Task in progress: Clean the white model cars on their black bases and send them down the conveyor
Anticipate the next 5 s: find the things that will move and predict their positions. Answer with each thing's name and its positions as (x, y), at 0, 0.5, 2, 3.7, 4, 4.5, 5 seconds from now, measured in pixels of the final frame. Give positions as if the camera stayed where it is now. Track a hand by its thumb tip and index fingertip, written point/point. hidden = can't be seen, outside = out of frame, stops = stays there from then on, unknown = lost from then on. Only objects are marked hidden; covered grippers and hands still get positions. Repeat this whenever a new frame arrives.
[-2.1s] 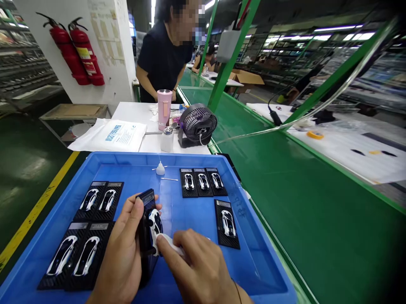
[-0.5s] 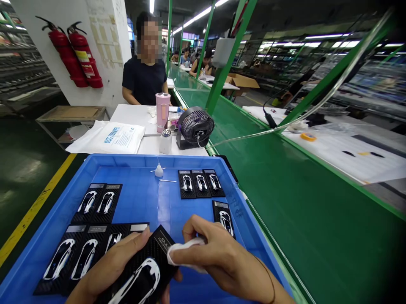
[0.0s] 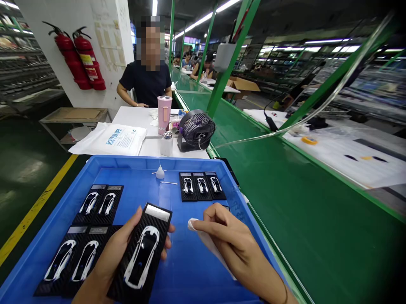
white model car on black base: (142, 255) (153, 241) (149, 232) (151, 226) (150, 227) (153, 230) (151, 223)
white cleaning cloth: (206, 240) (162, 236) (185, 264) (176, 265) (173, 264) (167, 264) (178, 259)
left hand: (149, 211)/(172, 229) (152, 202)/(166, 208) (138, 204)/(154, 202) (146, 218)/(151, 207) (146, 213)/(153, 206) (157, 215)/(170, 214) (141, 209)/(153, 209)
right hand: (214, 234)/(192, 224) (172, 251)/(157, 229) (188, 250)/(175, 241) (182, 253)/(170, 237) (181, 255)/(168, 239) (175, 255)/(161, 240) (182, 244)/(173, 228)

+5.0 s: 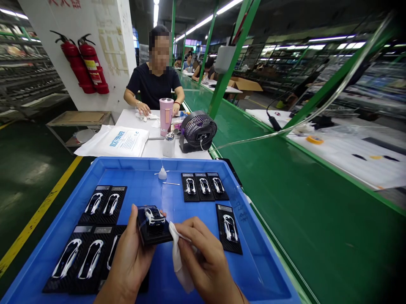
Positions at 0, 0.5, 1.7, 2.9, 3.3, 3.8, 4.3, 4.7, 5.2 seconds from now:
white model car on black base: (153, 223) (145, 220) (146, 229) (160, 235) (158, 235) (159, 235) (158, 235) (158, 233) (157, 229)
white cleaning cloth: (180, 258) (195, 242) (189, 234) stops
small needle-tip squeeze bottle: (162, 173) (162, 173) (201, 222) (211, 236) (211, 236) (210, 237) (213, 237) (213, 235) (217, 233)
left hand: (143, 209)/(155, 209) (128, 206)/(138, 203) (141, 215)/(153, 215) (154, 218)/(166, 220) (153, 217)/(166, 219) (152, 218)/(166, 220) (151, 216)/(166, 220) (153, 217)/(161, 218) (151, 216)/(160, 216)
right hand: (183, 242)/(174, 227) (188, 227)/(187, 217) (201, 228)/(198, 215) (213, 235)/(202, 225) (212, 235)/(202, 226) (211, 236)/(201, 227) (213, 237)/(202, 229) (213, 234)/(204, 228) (219, 232)/(209, 225)

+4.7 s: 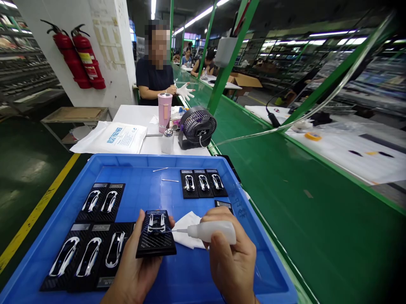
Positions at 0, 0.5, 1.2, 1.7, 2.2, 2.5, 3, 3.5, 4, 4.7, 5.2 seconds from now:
white model car on black base: (156, 231) (156, 226) (155, 222) (149, 223) (147, 227) (145, 230) (136, 236) (144, 227) (138, 228) (110, 222) (136, 222)
small needle-tip squeeze bottle: (213, 232) (217, 230) (216, 230) (223, 228) (227, 231) (220, 229) (210, 228) (204, 219) (183, 196) (150, 174) (150, 174)
left hand: (151, 215)/(160, 215) (150, 213)/(158, 213) (140, 209)/(152, 206) (133, 205)/(143, 201) (128, 202)/(146, 196) (133, 204)/(150, 199) (139, 208)/(145, 204) (130, 202)/(151, 198) (126, 209)/(140, 197) (100, 212)/(116, 200) (126, 213)/(141, 204)
right hand: (212, 231)/(203, 225) (219, 229)/(208, 222) (217, 229)/(208, 221) (226, 227)/(217, 219) (225, 230)/(220, 218) (211, 234)/(218, 220) (198, 232)/(202, 217) (199, 225)/(203, 211) (179, 201)/(182, 192) (161, 177)/(162, 171) (184, 224)/(184, 229)

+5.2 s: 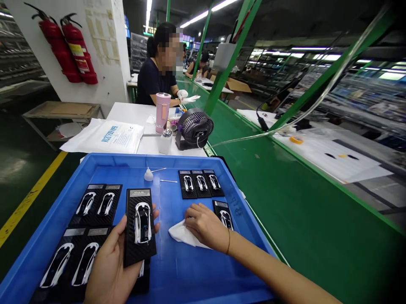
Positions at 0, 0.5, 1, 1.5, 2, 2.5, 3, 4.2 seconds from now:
white model car on black base: (140, 225) (165, 225) (171, 231) (167, 229) (162, 225) (161, 227) (165, 231) (171, 239)
white cleaning cloth: (187, 234) (211, 219) (183, 235) (176, 222) (188, 229) (180, 246) (178, 232) (196, 219)
left hand: (130, 216)/(145, 206) (155, 214)/(168, 207) (164, 220)/(173, 215) (159, 220)/(169, 214) (152, 217)/(167, 210) (148, 217)/(168, 208) (159, 224)/(152, 209) (163, 222)/(171, 215)
right hand: (186, 225)/(187, 229) (214, 209)/(211, 216) (194, 241)/(176, 227) (186, 239)/(172, 225) (195, 240)/(184, 226) (190, 251)/(181, 235) (186, 246)/(176, 230) (206, 232)/(193, 216)

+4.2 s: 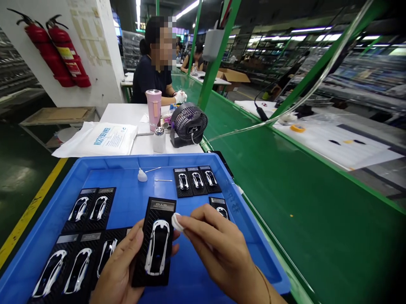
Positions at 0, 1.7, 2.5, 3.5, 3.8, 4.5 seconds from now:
white model car on black base: (156, 243) (149, 277) (162, 245) (214, 230) (208, 231) (266, 194)
white cleaning cloth: (178, 222) (180, 243) (231, 231) (247, 250) (255, 248) (221, 247)
left hand: (148, 226)/(158, 218) (145, 242)/(154, 240) (155, 222)/(157, 219) (205, 224)/(198, 209) (200, 220)/(200, 215) (203, 191)/(202, 182)
right hand: (191, 235)/(175, 219) (197, 239)/(175, 244) (247, 239)/(227, 226) (253, 235)/(242, 219) (252, 231)/(254, 212) (283, 200)/(263, 190)

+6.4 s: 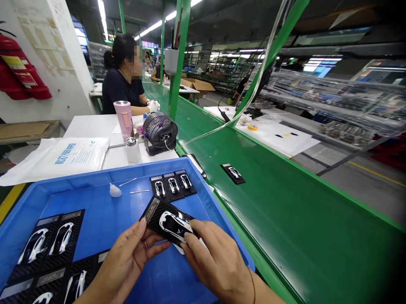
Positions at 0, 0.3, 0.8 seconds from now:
white model car on black base: (173, 225) (222, 200) (300, 244)
left hand: (146, 218)/(162, 214) (152, 225)/(161, 219) (146, 229)/(154, 229)
right hand: (190, 246)/(185, 236) (236, 214)/(240, 203) (284, 220)/(287, 214)

